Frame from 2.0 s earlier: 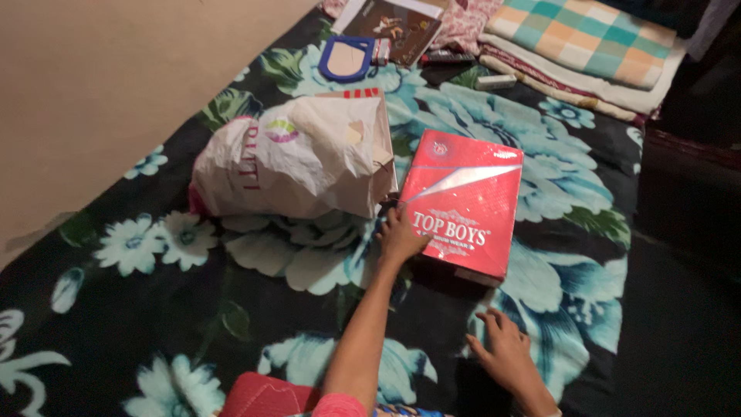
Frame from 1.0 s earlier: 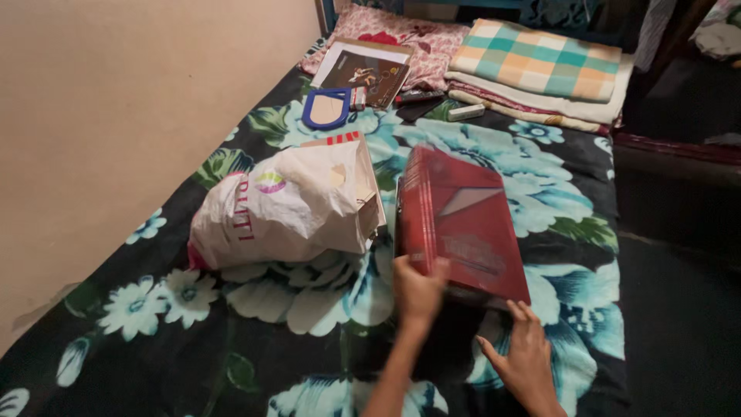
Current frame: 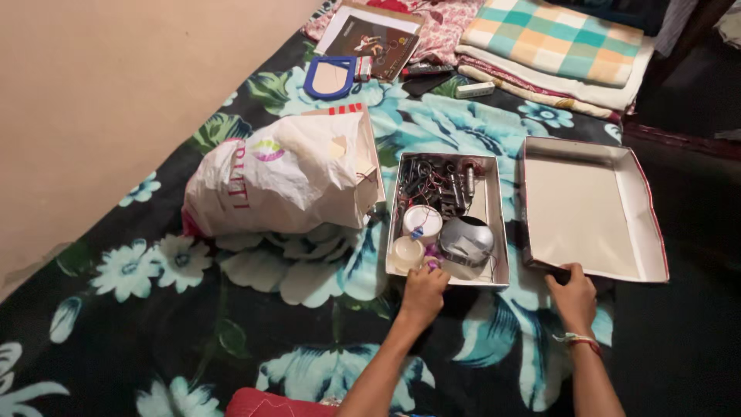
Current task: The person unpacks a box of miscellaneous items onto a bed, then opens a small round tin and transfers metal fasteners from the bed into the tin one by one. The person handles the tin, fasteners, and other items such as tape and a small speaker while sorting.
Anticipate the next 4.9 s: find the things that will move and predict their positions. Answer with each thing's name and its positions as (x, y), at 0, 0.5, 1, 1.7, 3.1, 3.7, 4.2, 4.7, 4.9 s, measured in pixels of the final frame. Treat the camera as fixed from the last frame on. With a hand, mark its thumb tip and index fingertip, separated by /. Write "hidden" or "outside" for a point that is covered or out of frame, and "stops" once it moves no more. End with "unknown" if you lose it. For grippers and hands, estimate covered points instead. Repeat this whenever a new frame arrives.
red cardboard box lid: (591, 211) (579, 213) (575, 211) (611, 239) (198, 317) (70, 362) stops
silver-lined box base: (447, 220) (454, 214) (408, 190) (522, 196) (167, 286) outside stops
white printed plastic bag: (278, 176) (278, 176) (278, 176) (278, 176) (278, 176) (278, 176) (252, 179) (221, 193) (216, 206)
small grey round speaker: (467, 240) (480, 214) (439, 262) (378, 334) (378, 334) (383, 314) (430, 284) stops
small cream jar: (408, 251) (418, 249) (425, 271) (451, 350) stops
round white labelled tin: (421, 222) (435, 223) (420, 233) (397, 250) stops
left hand: (439, 285)/(445, 282) (450, 266)/(456, 256) (415, 230)/(409, 223) (479, 272)/(491, 262) (301, 282)/(297, 265) (365, 265)/(368, 238) (351, 192)/(351, 171) (261, 244)/(271, 234) (242, 272)/(250, 257)
right hand: (548, 277)/(566, 267) (542, 279)/(558, 277) (538, 278)/(555, 276) (537, 277)/(554, 274) (297, 366)/(284, 348) (364, 356)/(352, 319) (414, 319)/(402, 283) (418, 319)/(407, 286) (419, 320)/(407, 287)

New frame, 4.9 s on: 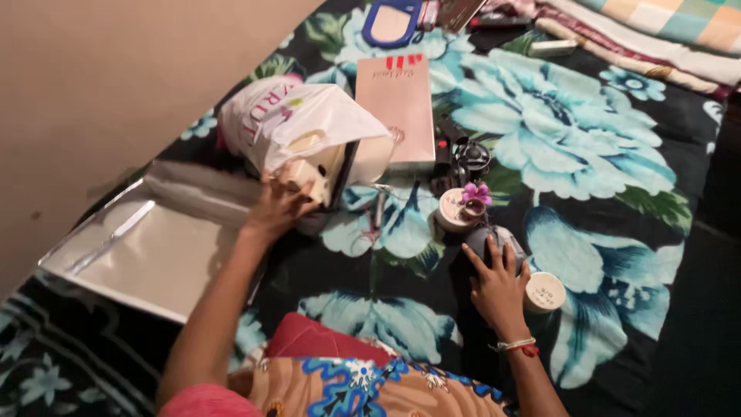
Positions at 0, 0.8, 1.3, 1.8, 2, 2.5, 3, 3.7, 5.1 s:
white printed plastic bag: (301, 133) (259, 147) stops
pink box lid: (396, 108) (396, 108) (394, 102) (394, 108) (395, 111) (380, 10) (292, 43) (351, 65) (351, 65)
pink box base: (405, 169) (405, 169) (405, 169) (405, 169) (405, 169) (405, 169) (405, 169) (384, 134) (369, 125)
left hand: (310, 208)/(319, 195) (335, 240)/(325, 233) (365, 148)/(361, 158) (356, 154)/(339, 164) (363, 151)/(351, 162) (372, 13)/outside (327, 113)/(337, 91) (394, 189)/(384, 180) (332, 133)/(335, 129)
right hand: (474, 280)/(467, 246) (471, 275)/(464, 241) (469, 277)/(465, 244) (469, 278)/(464, 246) (467, 278)/(465, 247) (468, 274)/(466, 242) (469, 274)/(468, 243) (465, 273)/(462, 242) (462, 268)/(459, 237)

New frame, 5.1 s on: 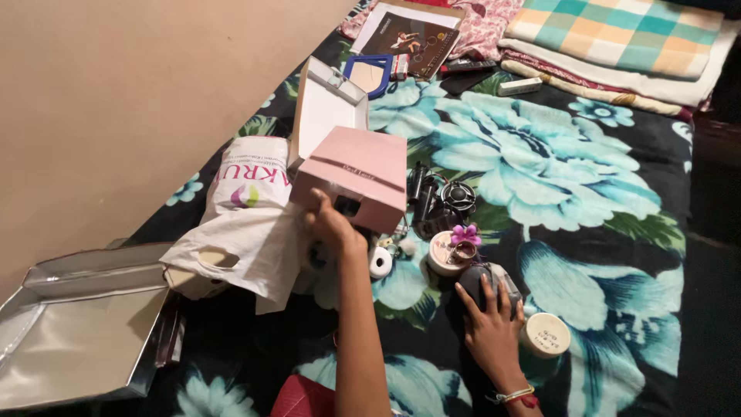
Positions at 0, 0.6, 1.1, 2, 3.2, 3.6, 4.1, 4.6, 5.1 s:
pink box base: (353, 180) (505, 170) (533, 178) stops
small grey round speaker: (489, 290) (492, 285) (489, 286) (514, 276) stops
small cream jar: (545, 335) (545, 335) (545, 335) (545, 346) (561, 338) stops
roll of clear tape: (374, 196) (374, 196) (374, 196) (328, 281) (331, 298) (340, 288) (377, 280) stops
coil of red wire: (352, 346) (352, 346) (352, 346) (352, 346) (352, 346) (352, 346) (352, 346) (352, 346) (398, 298)
left hand: (316, 191)/(320, 186) (481, 185)/(479, 169) (450, 238)/(434, 233) (350, 282)/(321, 256) (351, 312)/(356, 302) (359, 307)/(364, 299) (378, 312)/(379, 304) (381, 305)/(380, 299) (393, 293)/(384, 296)
right hand: (467, 318)/(459, 285) (468, 318)/(463, 285) (466, 318)/(467, 283) (514, 341)/(547, 305) outside/(456, 409) outside outside outside outside

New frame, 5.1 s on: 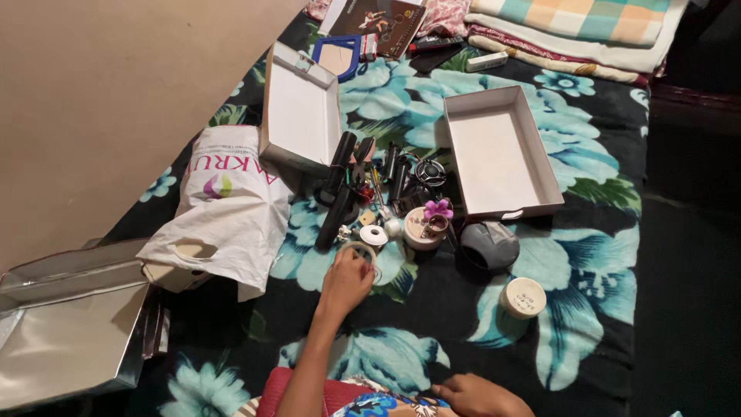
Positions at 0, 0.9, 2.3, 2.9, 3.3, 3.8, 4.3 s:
roll of clear tape: (357, 257) (353, 258) (296, 295) (296, 295) (341, 264) stops
coil of red wire: (373, 272) (375, 281) (375, 281) (375, 281) (375, 281) (385, 279) (401, 268)
left hand: (371, 271)/(363, 274) (358, 263)/(355, 240) (200, 283)/(181, 264) (221, 276)/(215, 264) (354, 266)/(343, 245) (380, 289)/(375, 270) (407, 282)/(401, 276)
right hand: (436, 388)/(441, 399) (480, 304)/(501, 271) (468, 298)/(474, 271) (468, 296)/(474, 270) (472, 291)/(476, 272) stops

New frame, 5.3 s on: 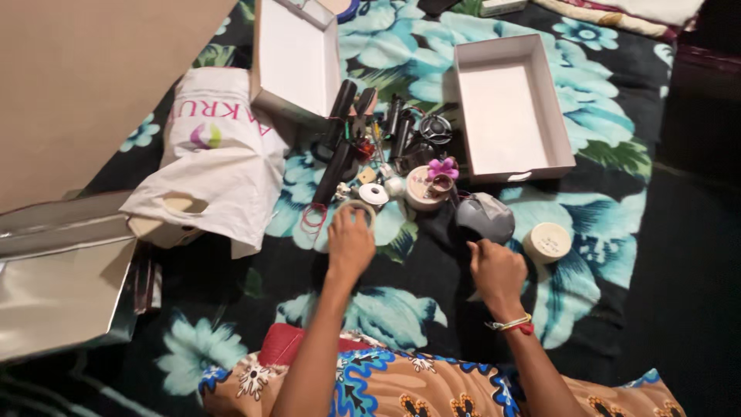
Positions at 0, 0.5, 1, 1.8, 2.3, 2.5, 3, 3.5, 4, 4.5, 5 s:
pink box base: (512, 108) (512, 108) (512, 108) (512, 108) (512, 108) (512, 108) (528, 106) (511, 272) (534, 271) (527, 235) (529, 237)
small grey round speaker: (484, 219) (422, 250) (426, 247) (408, 232) (393, 230) (390, 215) (389, 218) (381, 225) (379, 225) (374, 228) (372, 226)
small cream jar: (548, 242) (548, 242) (548, 242) (553, 241) (558, 221) (587, 218) stops
roll of clear tape: (354, 215) (360, 217) (350, 214) (339, 207) stops
left hand: (371, 233)/(359, 211) (377, 239)/(365, 216) (383, 231)/(362, 211) (429, 270)/(427, 235) (414, 258)/(417, 240) (396, 243)/(399, 231) (397, 246)/(396, 239) (375, 250)/(365, 240) (383, 255)/(366, 242) (389, 254)/(369, 239) (398, 244)/(368, 241)
right hand: (470, 242)/(482, 254) (451, 240)/(447, 263) (453, 249)/(444, 266) (527, 246)/(551, 220) (533, 248)/(546, 214) (499, 213)/(511, 181) (506, 173)/(508, 174) (477, 336)/(483, 333) (471, 344)/(469, 330) (478, 314)/(473, 311) (583, 238)/(603, 245)

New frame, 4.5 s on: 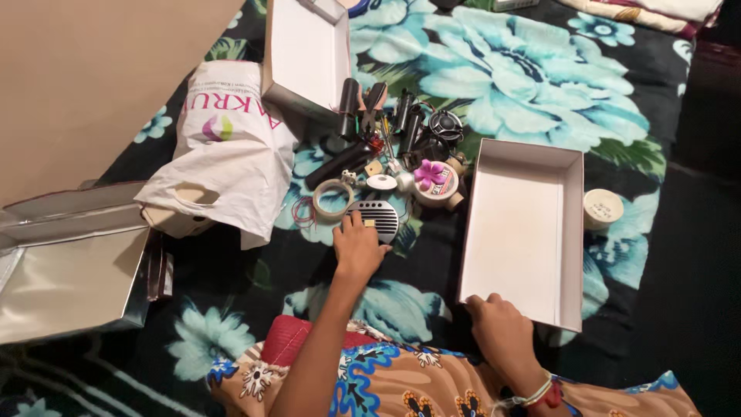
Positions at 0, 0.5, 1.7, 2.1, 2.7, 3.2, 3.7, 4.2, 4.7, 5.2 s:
small cream jar: (601, 208) (601, 208) (601, 208) (601, 208) (601, 208) (599, 179) (586, 174) (584, 180) stops
round white labelled tin: (435, 184) (435, 184) (432, 188) (428, 199) (433, 211) (433, 211) (433, 211) (433, 211) (438, 206) (454, 241)
purple artificial flower: (430, 175) (430, 175) (419, 173) (401, 184) (430, 178) stops
left hand: (388, 249)/(368, 233) (397, 239)/(368, 235) (402, 244)/(371, 235) (400, 242)/(372, 237) (397, 245)/(368, 239) (398, 244)/(369, 237) (400, 242)/(371, 236) (397, 242)/(370, 227) (456, 224)/(440, 183) (461, 252)/(444, 218)
right hand: (475, 310)/(471, 306) (582, 235)/(602, 241) (420, 202)/(442, 172) (416, 220)/(429, 177) (531, 168)/(534, 156) (611, 171)/(600, 174) (574, 190)/(595, 180) (426, 253)/(433, 241) (412, 283)/(436, 252) (444, 269)/(454, 230)

